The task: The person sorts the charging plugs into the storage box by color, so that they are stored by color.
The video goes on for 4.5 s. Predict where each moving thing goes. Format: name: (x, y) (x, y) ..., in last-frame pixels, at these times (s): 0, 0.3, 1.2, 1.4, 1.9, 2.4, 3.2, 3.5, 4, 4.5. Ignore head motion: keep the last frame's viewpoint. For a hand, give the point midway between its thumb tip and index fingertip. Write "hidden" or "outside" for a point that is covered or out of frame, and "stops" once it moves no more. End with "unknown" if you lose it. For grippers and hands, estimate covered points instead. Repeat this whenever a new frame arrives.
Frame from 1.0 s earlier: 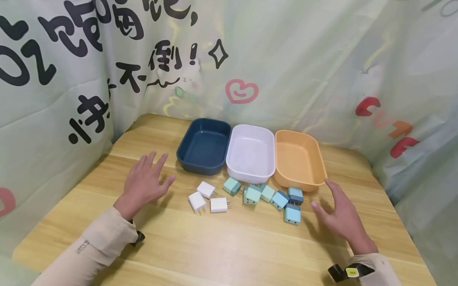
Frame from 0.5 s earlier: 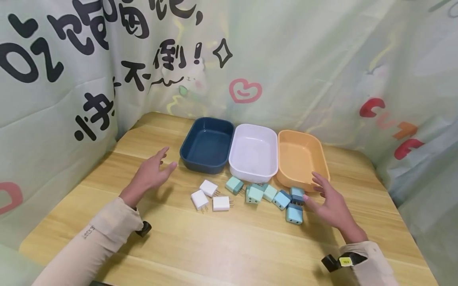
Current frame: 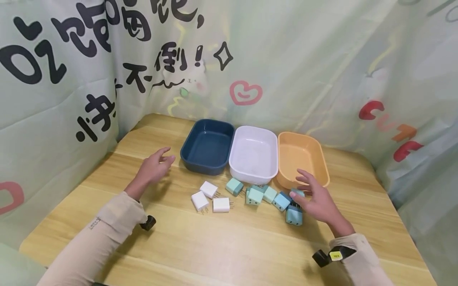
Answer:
left hand: (175, 151) (176, 150) (183, 150) (185, 150) stops
right hand: (298, 182) (290, 181) (261, 182) (254, 183) (241, 190) (232, 196) (226, 203) stops

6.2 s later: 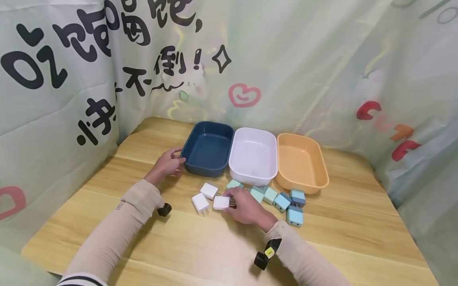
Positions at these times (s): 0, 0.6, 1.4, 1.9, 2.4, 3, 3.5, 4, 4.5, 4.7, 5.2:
white charging plug: (221, 203) (221, 195) (220, 183) (220, 176) (220, 169) (221, 162) (219, 158) (217, 155) (212, 152) (211, 151) (208, 149)
right hand: (228, 204) (227, 197) (226, 186) (226, 179) (227, 171) (227, 164) (226, 161) (223, 157) (219, 153) (218, 153) (215, 151)

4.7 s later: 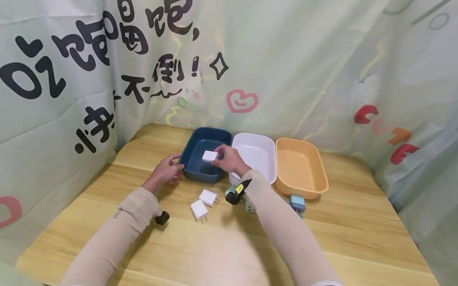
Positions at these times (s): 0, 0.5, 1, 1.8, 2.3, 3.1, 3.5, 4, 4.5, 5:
white charging plug: (210, 156) (207, 155) (205, 155) (206, 156) (212, 166) stops
right hand: (217, 158) (213, 156) (211, 156) (212, 156) (215, 154) (218, 162) (220, 169) (220, 182) (219, 193) (216, 196)

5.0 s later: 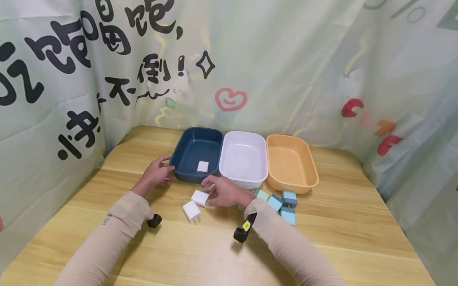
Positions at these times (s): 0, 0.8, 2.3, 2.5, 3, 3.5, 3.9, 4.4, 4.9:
white charging plug: (200, 198) (200, 198) (196, 191) (195, 189) (192, 179) (194, 169) (195, 163) (196, 159) (196, 154)
right hand: (207, 196) (205, 199) (204, 191) (204, 190) (200, 181) (201, 171) (202, 166) (203, 161) (203, 156)

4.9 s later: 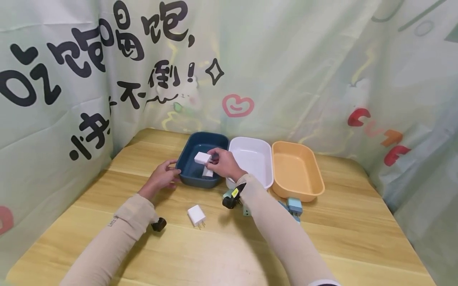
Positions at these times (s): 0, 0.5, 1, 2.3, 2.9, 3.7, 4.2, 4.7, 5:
right hand: (210, 160) (211, 156) (212, 154) (217, 155) (215, 166) (210, 178) (205, 185) (202, 199) (203, 206)

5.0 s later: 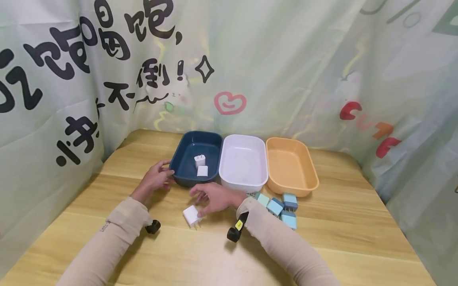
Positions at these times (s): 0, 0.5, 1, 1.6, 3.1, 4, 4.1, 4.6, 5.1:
white charging plug: (192, 215) (192, 215) (191, 214) (192, 213) (190, 183) (191, 166) stops
right hand: (197, 206) (197, 213) (198, 215) (198, 213) (197, 186) (197, 169) (197, 168) (196, 166) (195, 165)

